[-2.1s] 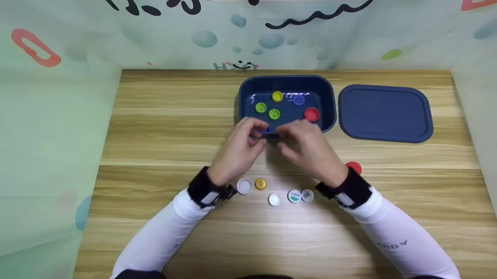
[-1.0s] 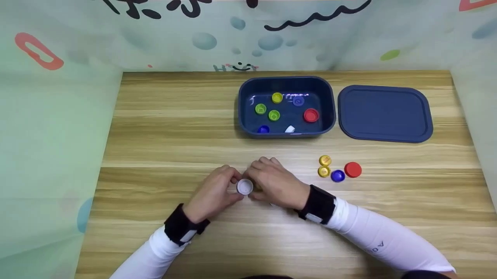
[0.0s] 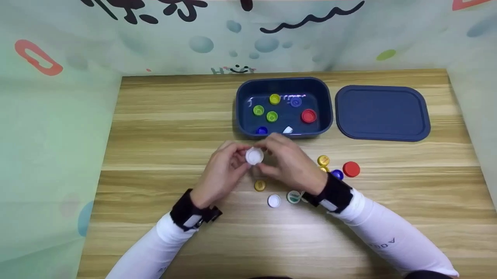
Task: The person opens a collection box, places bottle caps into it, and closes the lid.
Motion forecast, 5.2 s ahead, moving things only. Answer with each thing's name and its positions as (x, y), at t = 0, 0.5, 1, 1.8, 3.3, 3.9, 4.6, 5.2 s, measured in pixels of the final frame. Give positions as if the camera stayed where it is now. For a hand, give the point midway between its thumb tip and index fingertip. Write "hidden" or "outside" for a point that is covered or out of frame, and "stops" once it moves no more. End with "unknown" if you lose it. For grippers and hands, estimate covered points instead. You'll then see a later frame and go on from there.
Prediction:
large white bottle cap: (254, 156) (281, 122) (293, 103) (290, 106) stops
gold bottle cap: (259, 185) (259, 185) (259, 185) (259, 185) (259, 184) (262, 168) (282, 129) (290, 111)
left hand: (250, 151) (273, 119) (285, 100) (276, 105) (256, 181) (259, 165) (277, 124) (285, 107)
right hand: (254, 152) (281, 119) (296, 98) (290, 107) (261, 179) (262, 166) (282, 126) (294, 108)

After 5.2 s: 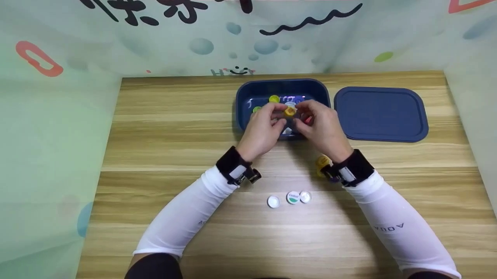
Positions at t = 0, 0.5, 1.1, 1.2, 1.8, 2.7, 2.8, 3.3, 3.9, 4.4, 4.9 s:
gold bottle cap: (290, 112) (271, 130) stops
small white bottle cap: (273, 201) (273, 201) (273, 201) (273, 201) (273, 201) (273, 194) (273, 190) (271, 161) (263, 126) (256, 115) (252, 122)
left hand: (284, 108) (274, 105) (264, 141) (265, 152) (267, 189) (269, 190) (269, 187) (267, 158) (257, 121) (250, 111) (251, 112)
right hand: (294, 109) (291, 113) (278, 147) (276, 156) (272, 193) (271, 191) (271, 187) (270, 157) (264, 123) (263, 112) (271, 117)

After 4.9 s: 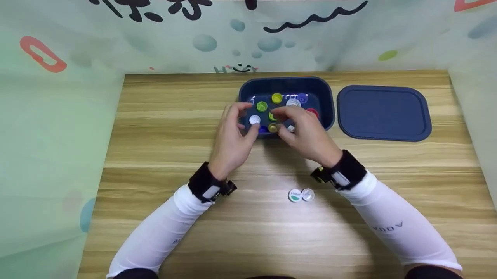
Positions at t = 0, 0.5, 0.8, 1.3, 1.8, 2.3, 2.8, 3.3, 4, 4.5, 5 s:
white bottle cap with green logo: (294, 195) (294, 195) (294, 195) (295, 195) (295, 193) (296, 173) (296, 146) (296, 123) (292, 110) (288, 115) (288, 115)
left hand: (254, 109) (277, 144) (287, 169) (291, 189) (291, 189) (292, 169) (292, 142) (291, 117) (284, 104) (282, 103) (298, 139)
right hand: (274, 114) (287, 145) (294, 169) (296, 188) (295, 188) (296, 171) (297, 142) (298, 119) (300, 104) (303, 106) (312, 134)

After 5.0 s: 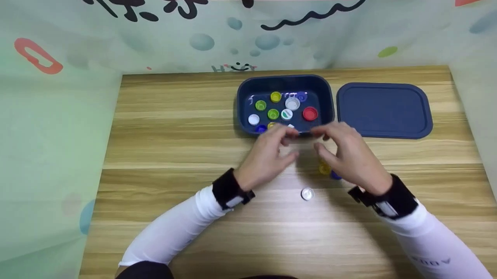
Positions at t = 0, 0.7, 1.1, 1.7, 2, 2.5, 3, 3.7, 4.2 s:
white bottle cap with gray print: (307, 194) (307, 194) (307, 193) (308, 182) (308, 169) (307, 142) (305, 118) (299, 117) (299, 117)
left hand: (297, 139) (303, 185) (303, 188) (304, 177) (305, 164) (303, 136) (299, 114) (295, 105) (312, 128)
right hand: (311, 134) (307, 185) (306, 189) (306, 180) (307, 167) (306, 138) (307, 114) (317, 104) (331, 120)

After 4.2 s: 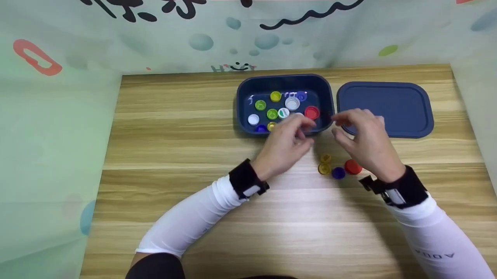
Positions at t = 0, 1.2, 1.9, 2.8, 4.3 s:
gold bottle cap: (325, 158) (322, 157) (326, 154) (296, 117) hidden
left hand: (312, 128) (317, 152) (322, 148) (290, 111) (275, 100)
right hand: (331, 120) (324, 153) (326, 152) (296, 113) (295, 100)

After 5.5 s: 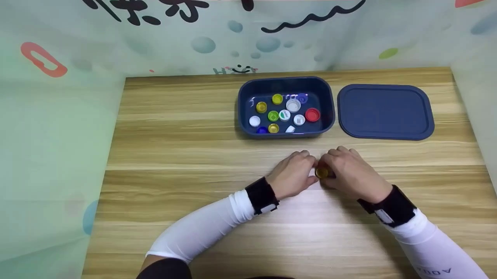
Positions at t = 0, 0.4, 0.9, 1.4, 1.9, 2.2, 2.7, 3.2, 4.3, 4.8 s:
gold bottle cap: (322, 171) (320, 165) (312, 144) (291, 119) (277, 100) (268, 101) stops
dark blue bottle cap: (338, 176) (338, 176) (338, 176) (338, 176) (338, 176) (338, 176) (338, 176) (338, 176) (323, 165) (309, 138)
left hand: (314, 168) (315, 161) (307, 139) (286, 111) (270, 96) (267, 94) (279, 102) (318, 148) (319, 160) (306, 134)
right hand: (322, 169) (318, 162) (309, 141) (291, 114) (283, 94) (283, 94) (303, 108) (332, 153) (319, 162) (309, 136)

